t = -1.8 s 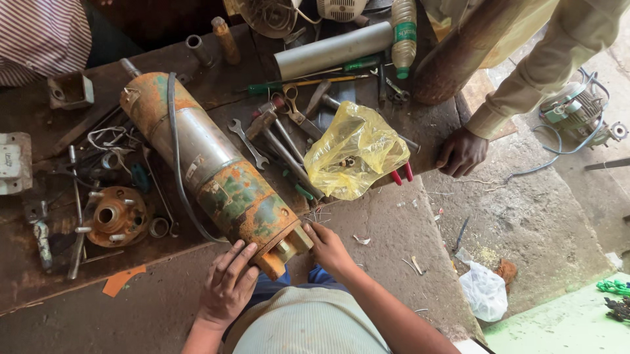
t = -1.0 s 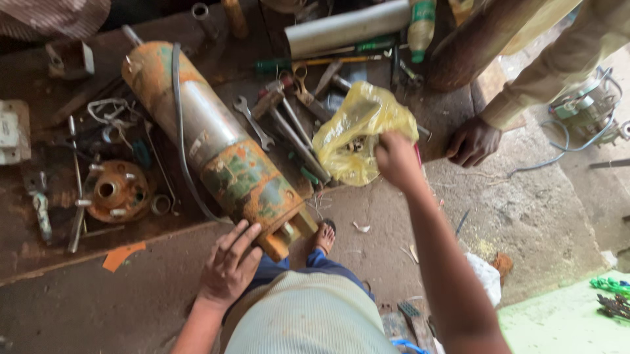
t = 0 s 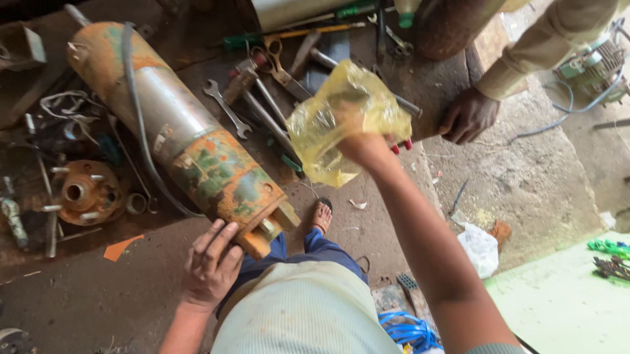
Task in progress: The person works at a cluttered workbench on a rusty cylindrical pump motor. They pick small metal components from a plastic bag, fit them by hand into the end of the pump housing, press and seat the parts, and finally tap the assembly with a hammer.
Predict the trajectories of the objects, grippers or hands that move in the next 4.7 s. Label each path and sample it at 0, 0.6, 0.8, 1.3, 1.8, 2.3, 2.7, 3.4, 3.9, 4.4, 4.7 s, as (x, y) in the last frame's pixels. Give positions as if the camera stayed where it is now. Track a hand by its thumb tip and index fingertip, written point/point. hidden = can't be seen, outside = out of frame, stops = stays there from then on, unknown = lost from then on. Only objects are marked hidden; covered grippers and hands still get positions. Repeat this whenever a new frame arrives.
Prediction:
yellow plastic bag: (345, 120) (328, 114) (333, 106) (349, 106) (347, 119) stops
small metal component: hidden hidden hidden hidden (335, 236) (322, 229) (323, 223) (327, 221) hidden hidden hidden
left hand: (240, 247)/(240, 245) (238, 246)/(239, 245) (240, 244)/(240, 245) (244, 234)/(250, 237) (268, 229)/(278, 227) (297, 226)/(314, 209) (304, 224)/(322, 209) (303, 215)/(330, 205) (300, 233)/(328, 207) (300, 216)/(332, 205) (301, 219)/(330, 205)
right hand: (329, 133)/(329, 113) (301, 102)/(300, 88) (307, 100)/(307, 91) (349, 102)/(353, 94) (338, 241)/(340, 230) (317, 232)/(322, 228) (321, 230)/(326, 225) (330, 225)/(324, 220) (329, 226)/(324, 224) (335, 218)/(323, 220) (329, 220)/(320, 220)

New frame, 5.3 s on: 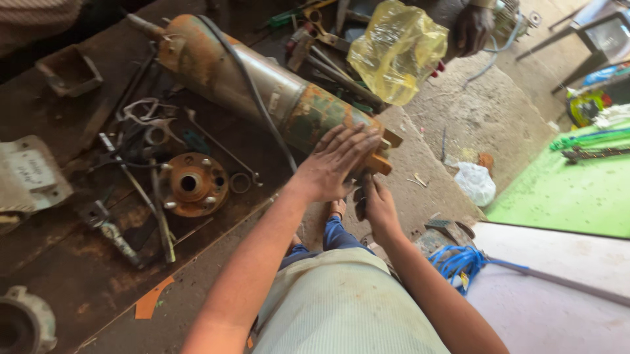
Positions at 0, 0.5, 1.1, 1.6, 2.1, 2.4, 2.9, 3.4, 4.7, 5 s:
yellow plastic bag: (398, 51) (398, 51) (398, 51) (398, 51) (398, 51) (398, 51) (398, 51) (381, 2) outside outside
left hand: (351, 180)/(376, 137) (354, 177)/(378, 136) (353, 182)/(376, 139) (347, 177)/(377, 139) (337, 201)/(346, 170) (273, 209)/(258, 184) (277, 215)/(259, 195) (272, 257)/(253, 248) (262, 284)/(247, 279) (262, 286)/(246, 280)
right hand: (367, 176)/(358, 187) (371, 172)/(359, 180) (370, 177)/(360, 182) (370, 173)/(361, 185) (395, 206)/(388, 208) (401, 181)/(397, 185) (370, 128)/(396, 62) outside (273, 99)/(273, 98) (278, 100)/(280, 100)

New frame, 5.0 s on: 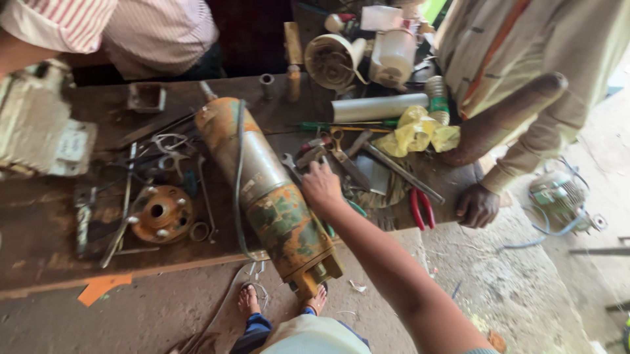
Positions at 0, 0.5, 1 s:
left hand: (201, 338)/(191, 323) (206, 352)/(192, 336) (218, 344)/(205, 328)

